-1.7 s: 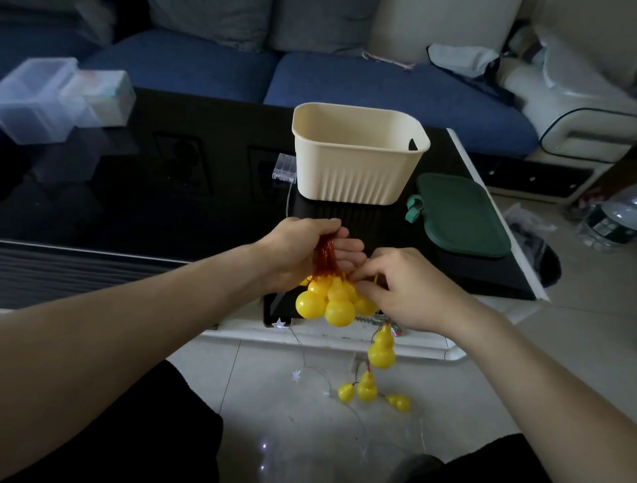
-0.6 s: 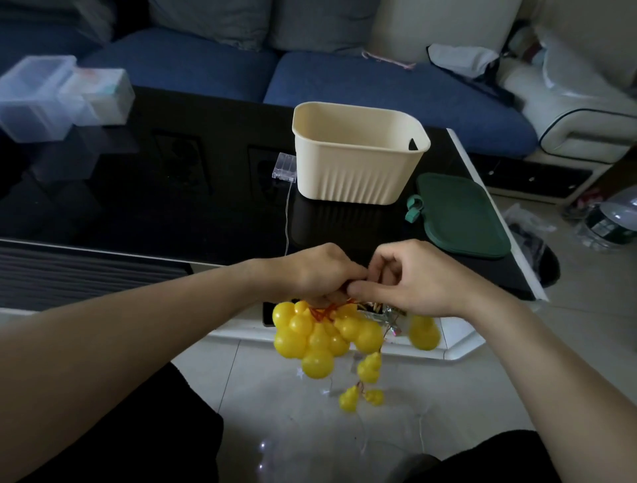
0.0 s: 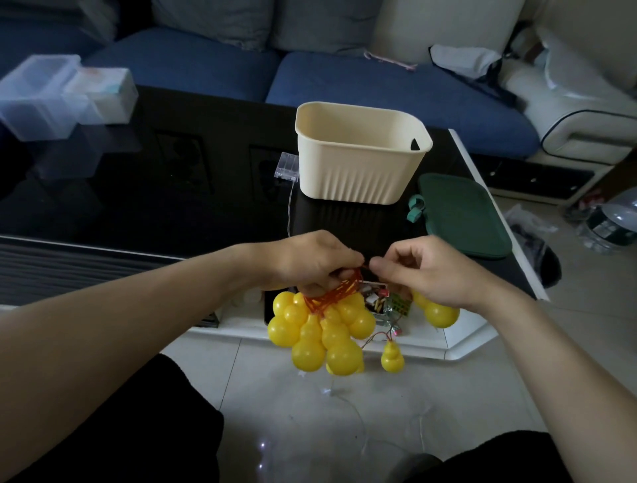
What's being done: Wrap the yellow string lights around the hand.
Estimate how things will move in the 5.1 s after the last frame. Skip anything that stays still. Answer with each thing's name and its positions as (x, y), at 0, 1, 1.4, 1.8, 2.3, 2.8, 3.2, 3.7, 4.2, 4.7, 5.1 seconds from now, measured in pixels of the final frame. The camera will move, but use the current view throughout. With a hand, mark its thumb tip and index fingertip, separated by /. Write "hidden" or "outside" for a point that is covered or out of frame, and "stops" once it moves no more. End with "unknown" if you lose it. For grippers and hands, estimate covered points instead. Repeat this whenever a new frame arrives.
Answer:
yellow gourd string lights with red wire: (323, 324) (336, 296) (343, 293) (343, 317) (312, 308) (338, 323) (345, 322) (324, 338) (334, 309) (338, 294) (337, 289)
left hand: (363, 260)/(339, 275) (333, 214)/(343, 237) (346, 223)/(355, 236) (358, 248)/(362, 271) (349, 251)/(340, 272) (375, 260)/(357, 289) (373, 256)/(348, 285) (376, 285)/(353, 309) (349, 241)/(327, 250) (337, 226)/(339, 244) (337, 219)/(339, 236)
right hand: (371, 261)/(383, 281) (358, 279)/(351, 291) (362, 273)/(359, 277) (342, 287)/(366, 284) (348, 290)/(362, 293) (355, 273)/(362, 271) (354, 293)/(366, 267) (361, 295)/(368, 280) (401, 245)/(413, 275) (369, 268)/(360, 269) (360, 274)/(349, 279)

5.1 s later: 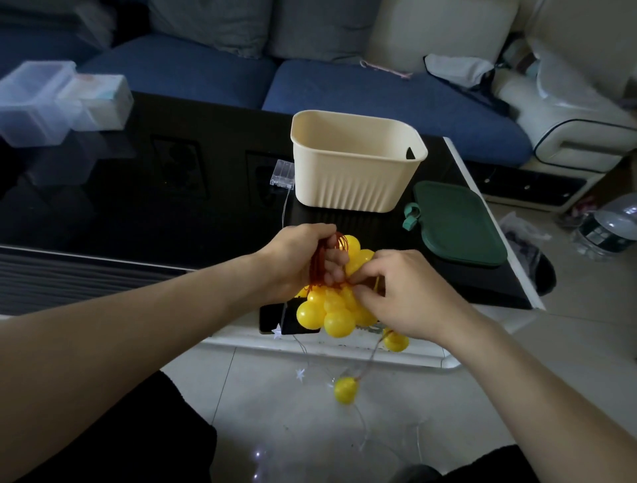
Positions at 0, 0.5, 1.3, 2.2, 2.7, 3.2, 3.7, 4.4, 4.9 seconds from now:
yellow gourd string lights with red wire: (332, 299) (335, 301) (339, 320) (326, 320) (328, 340) (344, 344) (353, 344) (353, 336) (330, 321)
left hand: (333, 228)/(334, 245) (335, 237)/(337, 254) (360, 249)/(358, 274) (354, 248)/(352, 272) (365, 278)/(353, 299) (369, 268)/(362, 301) (369, 255)/(359, 298) (367, 261)/(359, 286) (349, 253)/(340, 270)
right hand: (356, 284)/(345, 289) (381, 266)/(394, 278) (341, 294)/(340, 294) (339, 318)/(366, 326) (370, 301)/(370, 292) (356, 283)/(364, 287) (370, 295)/(363, 280) (364, 281)/(377, 283) (420, 265)/(425, 278)

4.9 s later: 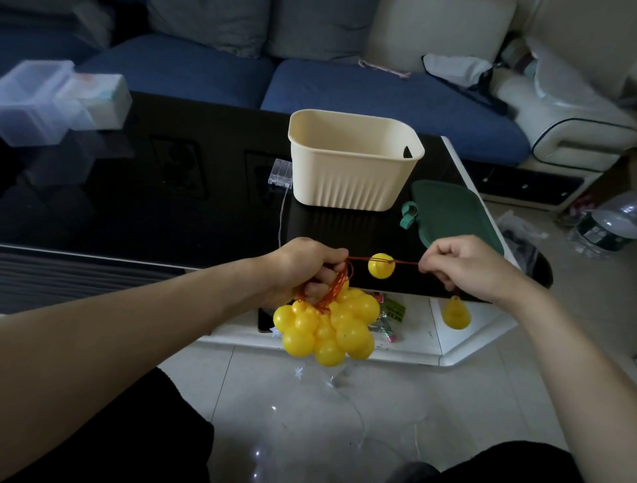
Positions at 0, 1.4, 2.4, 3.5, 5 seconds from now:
yellow gourd string lights with red wire: (326, 319) (336, 325) (343, 323) (361, 345) (325, 328)
left hand: (345, 251)/(337, 268) (341, 248)/(350, 267) (340, 246)/(349, 264) (377, 278)/(374, 305) (355, 256)/(333, 276)
right hand: (416, 263)/(421, 276) (355, 315)/(354, 323) (348, 318)/(370, 321) (386, 297)/(389, 294) (416, 243)/(409, 232)

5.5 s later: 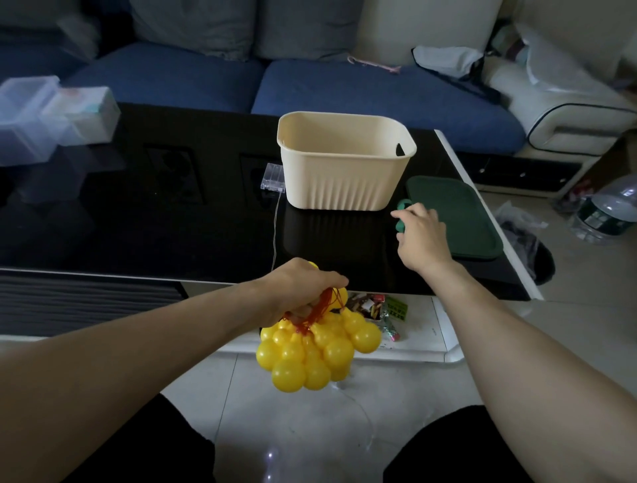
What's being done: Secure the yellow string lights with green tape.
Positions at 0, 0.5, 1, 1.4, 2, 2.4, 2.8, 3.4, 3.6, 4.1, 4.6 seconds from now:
yellow gourd string lights with red wire: (314, 342) (314, 329) (346, 321) (335, 306) (328, 304) (321, 296) (324, 294) (336, 297) (340, 297) stops
curled green tape strip: (400, 226) (376, 240) (368, 243) (359, 247) (366, 280) (372, 274) (352, 253) (356, 241) (353, 247) (364, 245) (362, 241)
left hand: (347, 278)/(321, 294) (332, 250)/(313, 274) (353, 241)/(370, 272) (343, 252)/(341, 263) (342, 254)/(336, 266) (335, 244)/(327, 256) (337, 243)/(334, 253) (346, 278)/(350, 271) (339, 288)/(356, 268) (335, 266)/(357, 254) (326, 268)/(356, 252)
right hand: (405, 233)/(395, 212) (371, 230)/(378, 229) (341, 264)/(344, 251) (359, 249)/(366, 230) (383, 273)/(355, 269) (370, 276)/(344, 270) (344, 269)/(344, 257) (344, 248)/(356, 238) (341, 258)/(351, 243) (343, 257)/(346, 229) (352, 253)/(365, 247)

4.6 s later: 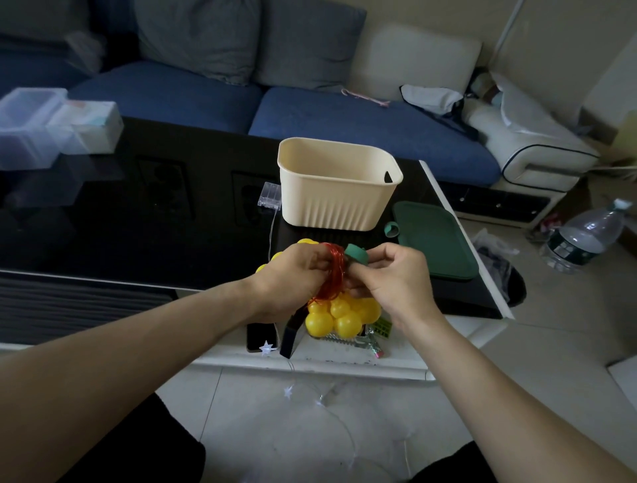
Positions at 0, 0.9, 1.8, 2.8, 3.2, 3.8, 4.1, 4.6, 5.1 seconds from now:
yellow gourd string lights with red wire: (335, 307) (324, 304) (325, 320) (323, 318) (308, 317) (302, 322) (304, 324) (313, 327) (306, 325)
curled green tape strip: (355, 254) (333, 250) hidden (331, 266) (324, 268) (331, 284) (330, 286) (328, 278) (322, 276)
left hand: (320, 280)/(347, 266) (319, 269)/(339, 257) (336, 291)/(339, 278) (328, 282)/(340, 283) (323, 272)/(327, 284) (319, 276)/(320, 290) (321, 280)/(322, 293) (327, 284)/(324, 297) (323, 282)/(316, 298)
right hand: (343, 267)/(355, 262) (341, 266)/(344, 252) (325, 270)/(335, 252) (330, 269)/(344, 266) (324, 274)/(330, 267) (342, 285)/(343, 287) (332, 285)/(339, 300) (330, 279)/(332, 289) (324, 278)/(322, 282)

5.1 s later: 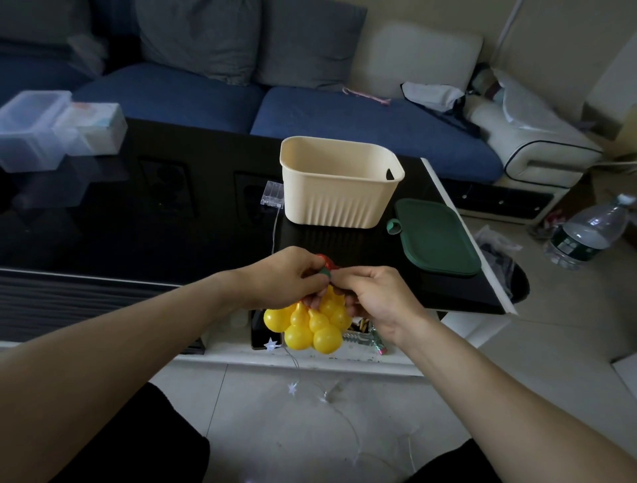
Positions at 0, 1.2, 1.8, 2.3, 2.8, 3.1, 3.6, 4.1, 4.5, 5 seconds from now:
yellow gourd string lights with red wire: (311, 321) (319, 311) (320, 311) (311, 316) (317, 317) (317, 311) (321, 327) (325, 329) (309, 321) (311, 318)
curled green tape strip: (325, 272) (334, 266) (335, 267) (336, 273) (339, 267) (338, 258) (318, 253) (316, 251) (323, 247) (322, 237)
left hand: (326, 278)/(320, 294) (324, 263)/(334, 274) (325, 265)/(328, 277) (318, 274)/(328, 285) (328, 271)/(336, 280) (323, 265)/(332, 280) (333, 275)/(335, 297) (331, 274)/(339, 283) (331, 267)/(328, 275) (326, 259)/(329, 267)
right hand: (328, 274)/(326, 278) (339, 270)/(335, 279) (340, 270)/(337, 281) (335, 271)/(329, 274) (339, 262)/(335, 268) (343, 253)/(323, 257) (329, 281)/(324, 257) (331, 274)/(333, 262) (329, 272)/(342, 256) (327, 263)/(324, 237)

